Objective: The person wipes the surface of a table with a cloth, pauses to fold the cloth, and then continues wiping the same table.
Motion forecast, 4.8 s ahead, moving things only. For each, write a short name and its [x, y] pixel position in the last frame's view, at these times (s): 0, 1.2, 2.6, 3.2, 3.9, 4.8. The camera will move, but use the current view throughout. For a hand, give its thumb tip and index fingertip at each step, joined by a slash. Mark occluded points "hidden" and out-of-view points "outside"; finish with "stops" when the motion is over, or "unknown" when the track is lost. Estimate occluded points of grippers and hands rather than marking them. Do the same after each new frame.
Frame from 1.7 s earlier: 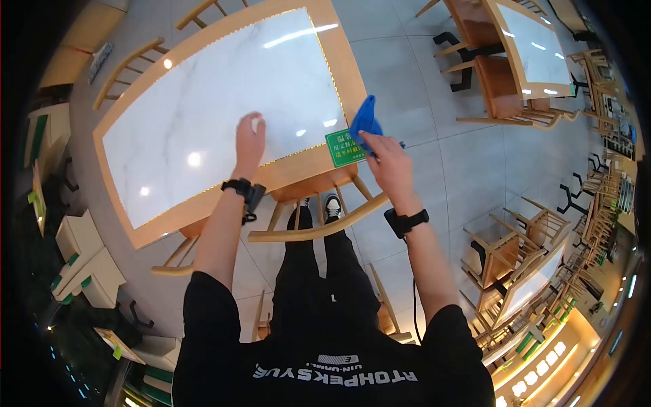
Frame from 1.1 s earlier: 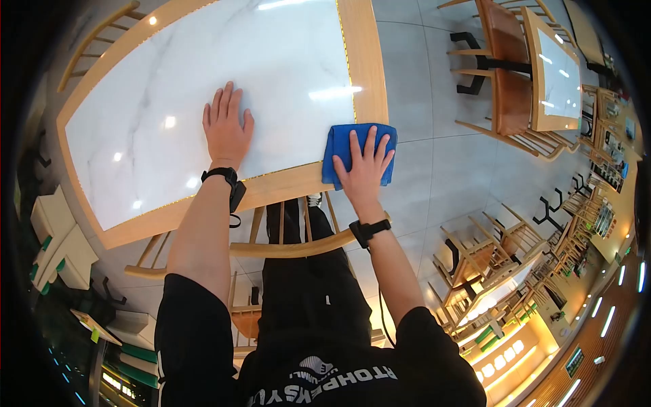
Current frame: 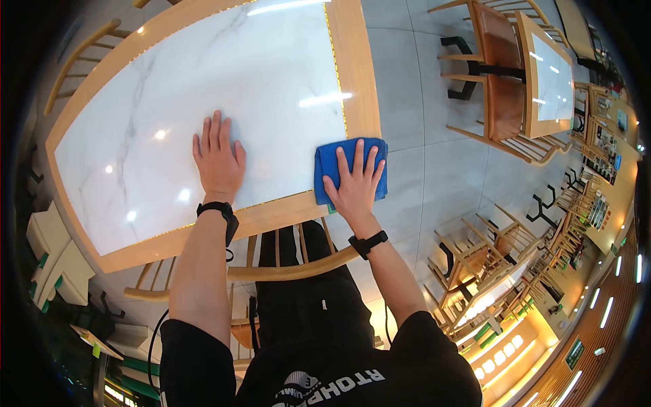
blue cleaning cloth: [350, 171] [325, 31] [275, 18] [288, 72] [309, 154] [319, 196]
left hand: [234, 142]/[227, 118] [235, 147]/[228, 122] [237, 142]/[231, 120] [234, 140]/[227, 116] [235, 138]/[225, 116] [160, 152]/[153, 144]
right hand: [325, 176]/[339, 149] [299, 30]/[311, 5] [243, 25]/outside [257, 79]/[262, 48] [283, 161]/[288, 133] [295, 208]/[303, 183]

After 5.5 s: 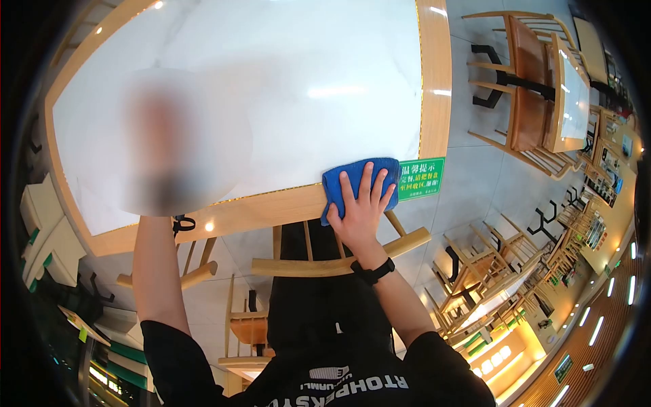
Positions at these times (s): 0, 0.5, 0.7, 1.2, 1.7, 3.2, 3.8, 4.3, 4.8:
blue cleaning cloth: [360, 189] [354, 146] [351, 115] [345, 39] outside outside [298, 57] [310, 139] [312, 161]
left hand: [168, 107]/[167, 95] [172, 106]/[173, 101] [172, 106]/[171, 103] [172, 108]/[173, 100] [175, 109]/[175, 104] [178, 102]/[178, 97] [177, 100]/[176, 88] [163, 127]/[143, 105] [156, 133]/[138, 111]
right hand: [332, 203]/[342, 171] [327, 157]/[332, 120] [323, 126]/[329, 85] [315, 46]/[323, 10] outside outside [257, 67]/[263, 29] [276, 149]/[280, 113] unknown

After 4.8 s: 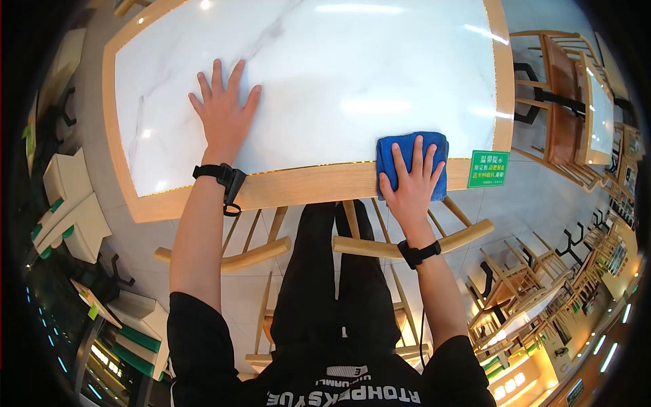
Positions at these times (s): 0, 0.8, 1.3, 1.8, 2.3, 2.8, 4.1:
blue cleaning cloth: [413, 138] [409, 168] [403, 153] [395, 119] [386, 74] [376, 20] outside

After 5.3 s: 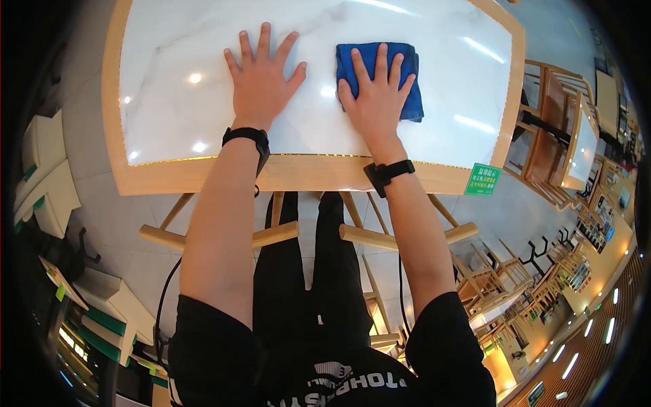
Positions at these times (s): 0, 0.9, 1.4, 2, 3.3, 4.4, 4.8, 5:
blue cleaning cloth: [378, 81] [349, 174] [331, 162] [333, 52] outside [288, 6] [282, 32] [279, 58]
left hand: [299, 63]/[295, 32] [217, 43]/[211, 21] [176, 40]/[167, 22] [177, 43]/[168, 25] [179, 46]/[170, 26] [179, 41]/[168, 24] [179, 40]/[168, 23] unknown
right hand: [343, 82]/[354, 51] [317, 189]/[328, 162] [298, 169]/[305, 143] [298, 52]/[315, 24] outside [249, 13]/outside [245, 42]/[255, 12] unknown

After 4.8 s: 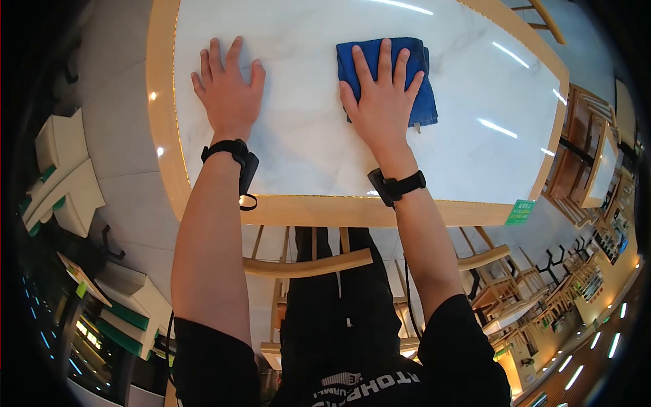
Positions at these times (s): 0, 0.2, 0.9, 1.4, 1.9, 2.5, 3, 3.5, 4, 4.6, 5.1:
blue cleaning cloth: [386, 81] [382, 110] [369, 201] [315, 215] [312, 212] [317, 176] [324, 74] outside outside outside [276, 9]

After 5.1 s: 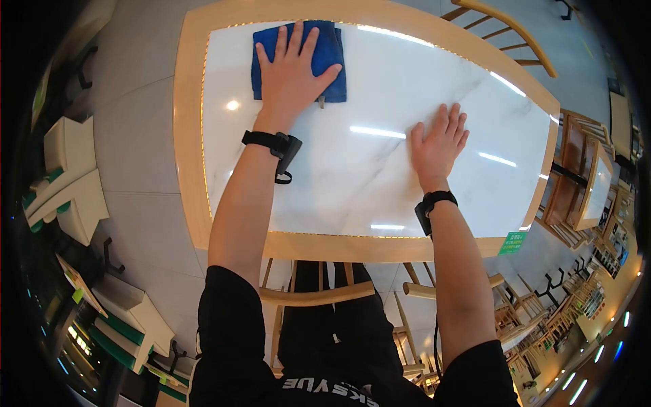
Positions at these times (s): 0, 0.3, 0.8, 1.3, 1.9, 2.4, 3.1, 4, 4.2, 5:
blue cleaning cloth: [298, 62] [293, 108] [292, 160] [292, 218] [273, 246] [257, 239] [253, 153] [260, 25] [258, 19] [211, 44]
left hand: [334, 66]/[315, 27] [329, 111]/[310, 72] [327, 164]/[307, 127] [322, 229]/[306, 197] [295, 263]/[282, 239] [283, 249]/[266, 223] [282, 151]/[266, 116] [291, 14]/outside [289, 7]/outside [236, 39]/[220, 11]
right hand: [420, 125]/[444, 106] [420, 122]/[444, 104] [422, 117]/[446, 100] [427, 113]/[449, 95] [429, 114]/[451, 98] [429, 117]/[450, 100] [426, 124]/[446, 105] stops

